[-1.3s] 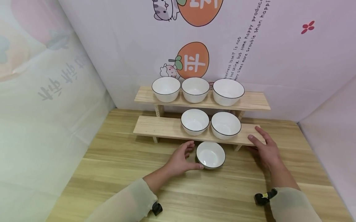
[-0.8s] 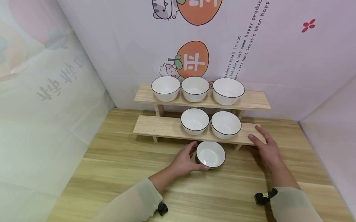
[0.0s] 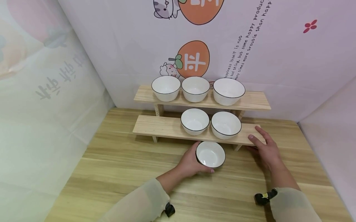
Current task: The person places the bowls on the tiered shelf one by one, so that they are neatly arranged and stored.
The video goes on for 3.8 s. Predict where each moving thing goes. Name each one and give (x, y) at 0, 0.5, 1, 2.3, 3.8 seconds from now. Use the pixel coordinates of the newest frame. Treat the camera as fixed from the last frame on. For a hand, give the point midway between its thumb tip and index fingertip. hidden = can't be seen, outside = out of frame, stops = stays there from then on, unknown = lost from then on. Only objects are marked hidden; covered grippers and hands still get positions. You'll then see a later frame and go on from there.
white bowl with black rim: (211, 155) (210, 156) (208, 157) (189, 148) (164, 126)
left hand: (214, 156) (212, 157) (209, 157) (192, 150) (166, 127)

